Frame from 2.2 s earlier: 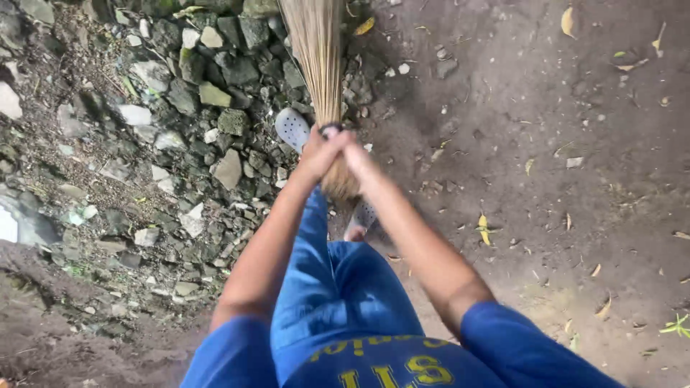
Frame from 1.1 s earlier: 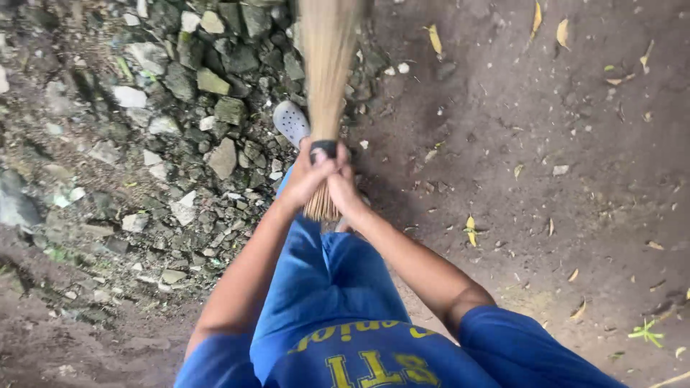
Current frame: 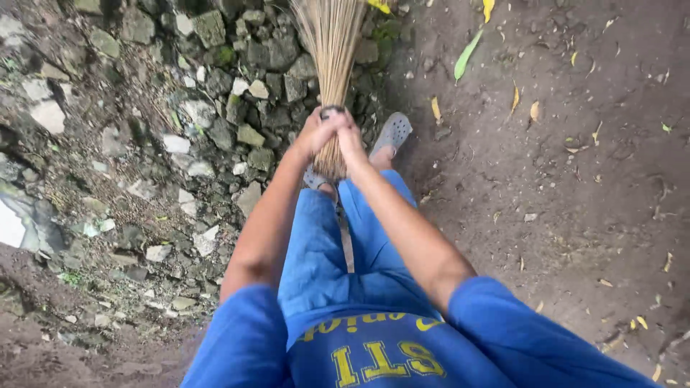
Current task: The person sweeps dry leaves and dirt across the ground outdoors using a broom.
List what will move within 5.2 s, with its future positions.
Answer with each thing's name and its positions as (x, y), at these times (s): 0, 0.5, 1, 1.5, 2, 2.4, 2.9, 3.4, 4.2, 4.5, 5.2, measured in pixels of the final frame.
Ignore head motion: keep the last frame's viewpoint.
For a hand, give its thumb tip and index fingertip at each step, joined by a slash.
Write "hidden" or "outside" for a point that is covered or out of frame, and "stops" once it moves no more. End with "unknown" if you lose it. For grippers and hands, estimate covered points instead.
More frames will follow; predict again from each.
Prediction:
straw stick broom: (333, 86) (372, 71) (446, 61) (442, 33) (466, 41) (460, 18) (473, 5) (504, 21) (506, 59) (512, 89) (526, 99)
long green leaf: (467, 55) (467, 55) (467, 55) (467, 55) (467, 55) (467, 55) (467, 55) (467, 55) (467, 55) (501, 75) (547, 126)
left hand: (342, 119)/(337, 108) (380, 120)/(375, 104) (458, 109)/(443, 94) (466, 47)/(443, 52) (484, 69)/(455, 68) (487, 26)/(462, 30) (495, 27)/(471, 31) (516, 46)/(481, 32) (520, 89)/(491, 87) (531, 136)/(496, 127) (517, 134)/(502, 125)
right hand: (337, 117)/(331, 110) (369, 114)/(364, 105) (444, 98)/(451, 87) (451, 52)/(439, 47) (475, 66)/(469, 60) (466, 35)/(458, 30) (477, 23)/(463, 22) (499, 46)/(507, 28) (511, 84)/(502, 79) (513, 128)/(514, 118) (509, 127)/(515, 120)

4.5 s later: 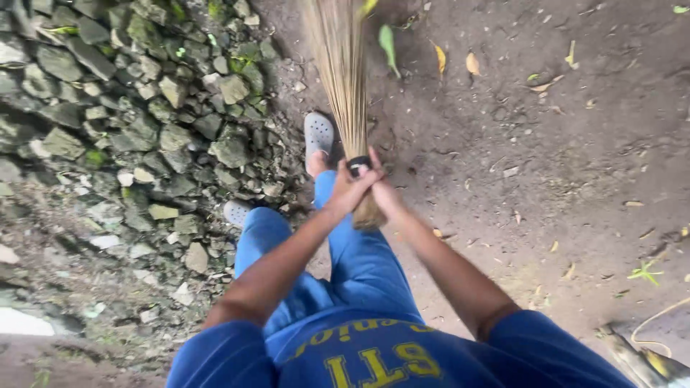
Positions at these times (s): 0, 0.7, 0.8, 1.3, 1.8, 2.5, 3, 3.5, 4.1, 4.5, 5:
straw stick broom: (350, 116) (375, 118) (368, 132) (356, 128) (312, 43) (26, 50) outside outside outside outside outside
long green leaf: (388, 47) (477, 76) (477, 76) (477, 76) (477, 76) (477, 76) (477, 76) hidden hidden hidden hidden
left hand: (378, 175)/(354, 159) (369, 170)/(363, 152) (374, 199)/(361, 178) (376, 189)/(358, 173) (350, 85)/(352, 83) (32, 78)/(51, 67) (15, 26)/(40, 12) outside outside outside outside
right hand: (360, 168)/(369, 145) (361, 163)/(374, 143) (367, 194)/(379, 171) (364, 184)/(371, 158) (343, 76)/(349, 55) (73, 91)/(69, 54) (26, 27)/outside outside outside outside outside

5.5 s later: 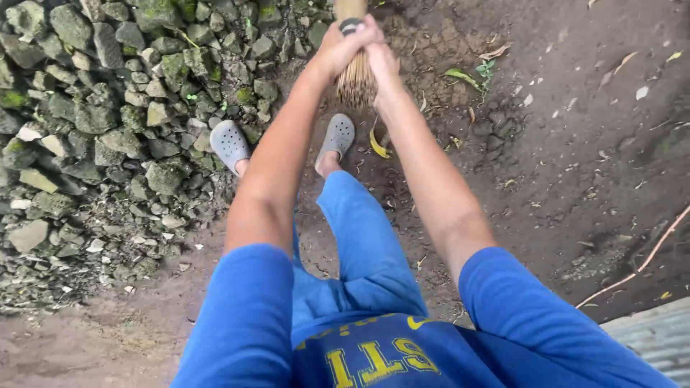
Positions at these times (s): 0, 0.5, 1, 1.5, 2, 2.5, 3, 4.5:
straw stick broom: (351, 24) (402, 50) (410, 98) (445, 115) (351, 104) (280, 85) (175, 28) outside
left hand: (376, 36)/(371, 32) (414, 82)/(398, 72) (402, 138)/(392, 124) (433, 169)/(425, 150) (360, 174)/(350, 154) (304, 143)/(295, 130) (202, 71)/(195, 54) (258, 17)/(268, 24)
right hand: (363, 33)/(359, 17) (400, 72)/(384, 71) (399, 130)/(407, 119) (430, 157)/(442, 142) (350, 166)/(362, 142) (296, 141)/(302, 113) (201, 73)/(203, 33) (258, 38)/(265, 18)

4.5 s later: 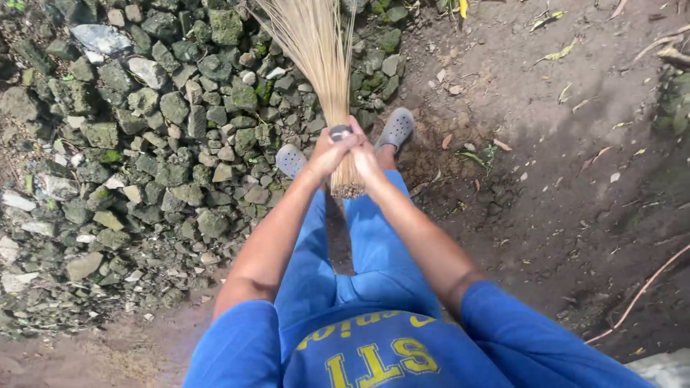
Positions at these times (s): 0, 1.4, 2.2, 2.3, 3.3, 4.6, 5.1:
straw stick broom: (333, 95) (470, 48) (522, 76) (514, 78) (488, 90) outside outside
left hand: (359, 141)/(358, 138) (479, 97)/(465, 79) (524, 127)/(514, 121) (519, 131)/(500, 122) (512, 129)/(496, 129) outside outside
right hand: (342, 139)/(346, 121) (465, 83)/(477, 65) (508, 116)/(506, 105) (513, 119)/(513, 108) (493, 126)/(481, 123) outside outside

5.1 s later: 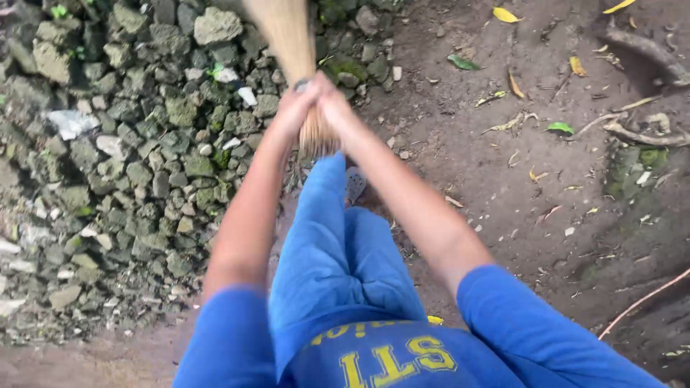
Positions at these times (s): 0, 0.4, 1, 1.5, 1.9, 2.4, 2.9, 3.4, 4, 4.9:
straw stick broom: (299, 65) (263, 95) (275, 56) (293, 36) (346, 0) (371, 15) outside outside outside outside
left hand: (319, 88)/(320, 84) (292, 124)/(292, 115) (289, 73)/(282, 71) (309, 71)/(305, 67) (354, 50)/(351, 45) (394, 80)/(389, 69) outside outside outside outside
right hand: (314, 86)/(307, 87) (287, 126)/(288, 101) (287, 80)/(286, 48) (302, 78)/(310, 45) (345, 43)/(354, 17) (384, 85)/(389, 55) outside outside outside outside

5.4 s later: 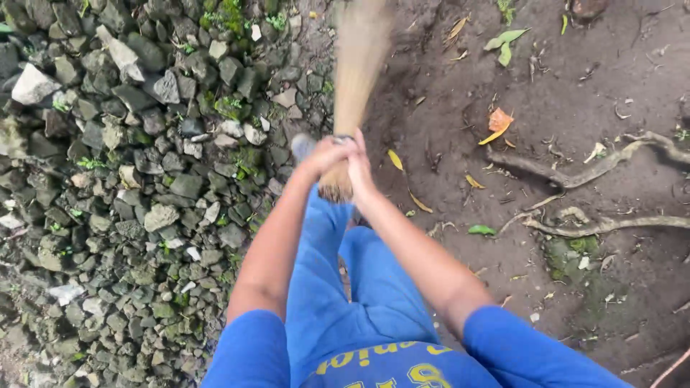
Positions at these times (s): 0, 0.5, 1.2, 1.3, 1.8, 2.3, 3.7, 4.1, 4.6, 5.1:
straw stick broom: (349, 106) (340, 42) outside outside outside outside outside outside outside outside
left hand: (354, 149)/(356, 150) (337, 86)/(345, 91) outside/(354, 12) outside/(364, 11) outside outside outside outside outside outside
right hand: (350, 143)/(355, 129) (332, 88)/(346, 73) (351, 21)/(347, 19) (363, 10)/(360, 14) outside outside outside outside outside outside

